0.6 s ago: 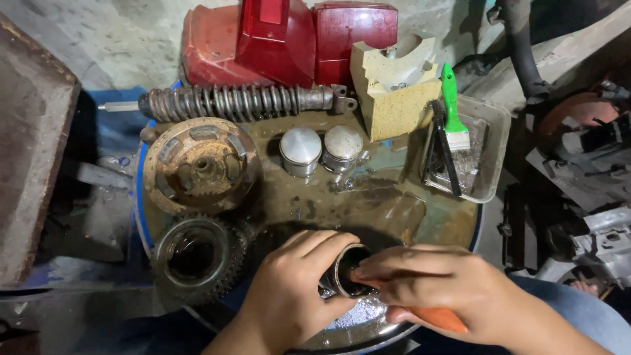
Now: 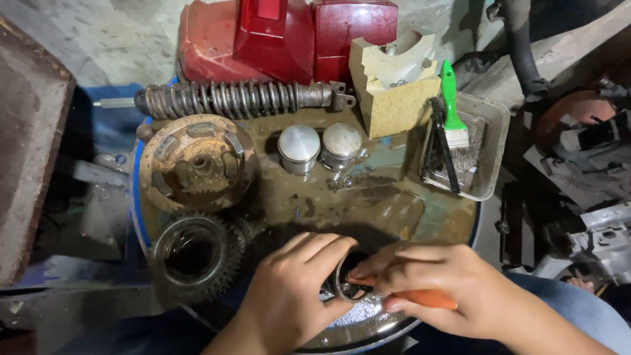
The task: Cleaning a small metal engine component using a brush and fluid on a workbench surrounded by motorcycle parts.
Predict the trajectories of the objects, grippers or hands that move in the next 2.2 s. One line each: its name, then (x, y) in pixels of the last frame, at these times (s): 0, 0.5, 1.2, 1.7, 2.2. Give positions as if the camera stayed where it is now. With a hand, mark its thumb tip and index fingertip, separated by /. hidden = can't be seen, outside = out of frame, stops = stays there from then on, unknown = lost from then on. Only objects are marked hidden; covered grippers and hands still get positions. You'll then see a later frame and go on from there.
orange-handled brush: (406, 293) (414, 299) (402, 301) (413, 296) (402, 311)
small hollow cylindrical metal engine part: (350, 274) (346, 269) (345, 268) (344, 266) (342, 262)
left hand: (348, 298)/(353, 243) (340, 291)/(349, 238) (336, 288)/(349, 237) (334, 288)/(347, 234) (332, 282)/(343, 230)
right hand: (388, 309)/(372, 292) (390, 313)/(374, 297) (383, 315)/(371, 300) (393, 316)/(381, 300) (383, 319)/(383, 313)

